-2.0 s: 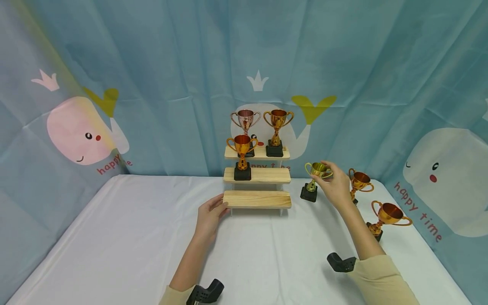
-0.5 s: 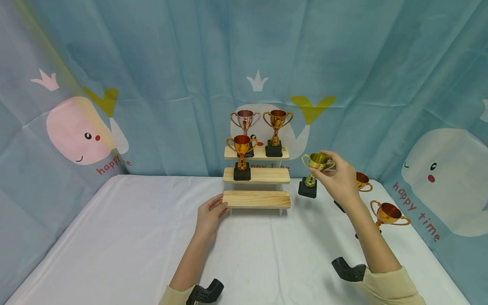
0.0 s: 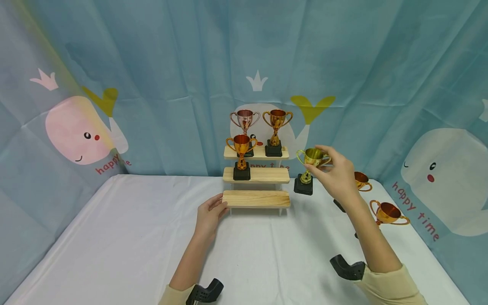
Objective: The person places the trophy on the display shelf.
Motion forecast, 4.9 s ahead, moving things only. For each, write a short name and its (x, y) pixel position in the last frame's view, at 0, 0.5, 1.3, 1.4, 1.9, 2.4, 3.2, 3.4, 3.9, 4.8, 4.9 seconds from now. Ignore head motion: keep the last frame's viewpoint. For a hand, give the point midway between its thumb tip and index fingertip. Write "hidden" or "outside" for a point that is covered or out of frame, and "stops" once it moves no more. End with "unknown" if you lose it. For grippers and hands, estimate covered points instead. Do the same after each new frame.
yellow-gold trophy: (309, 170) (303, 167) (285, 162) (282, 161) (278, 158) stops
right hand: (308, 156) (301, 152) (281, 147) (279, 146) (274, 142) (272, 142) (274, 140) (277, 141) (287, 147) (305, 169) (309, 171)

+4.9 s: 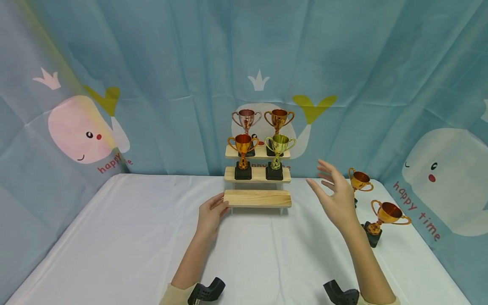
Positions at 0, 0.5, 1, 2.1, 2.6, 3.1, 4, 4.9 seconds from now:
orange-bronze trophy: (380, 222) (380, 222) (380, 222) (380, 222) (380, 222) (380, 222) (379, 222) (366, 217)
right hand: (310, 171) (328, 178) (343, 182) (377, 184) (385, 190) (381, 197) (383, 208) (368, 202)

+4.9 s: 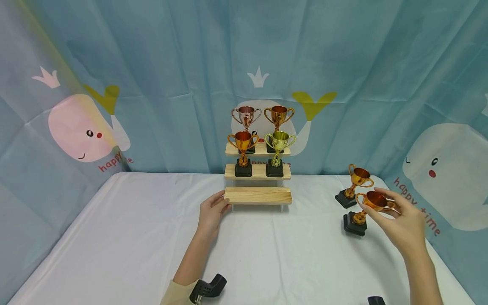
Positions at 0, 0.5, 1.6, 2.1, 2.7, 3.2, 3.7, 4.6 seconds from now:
orange-bronze trophy: (365, 213) (349, 212) (322, 211) (306, 204) (287, 196) (270, 190) (255, 186) (244, 180)
right hand: (368, 199) (349, 200) (320, 201) (302, 193) (281, 183) (262, 177) (246, 173) (234, 165)

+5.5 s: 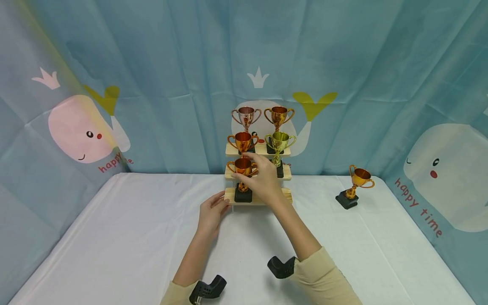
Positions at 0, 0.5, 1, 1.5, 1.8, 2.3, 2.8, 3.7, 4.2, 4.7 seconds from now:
right hand: (232, 165) (242, 166) (258, 167) (276, 172) (282, 174) (291, 176) (304, 173) (342, 167) (365, 168) (360, 172)

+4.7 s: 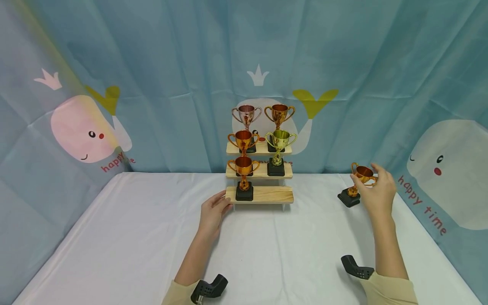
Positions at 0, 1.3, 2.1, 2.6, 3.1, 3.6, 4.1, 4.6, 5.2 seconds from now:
orange-bronze trophy: (356, 186) (353, 182) (335, 182) (323, 182) (309, 183) (296, 185) (285, 184) (281, 180) (279, 179)
right hand: (362, 170) (356, 169) (335, 168) (323, 169) (308, 171) (293, 173) (280, 173) (275, 168) (275, 167)

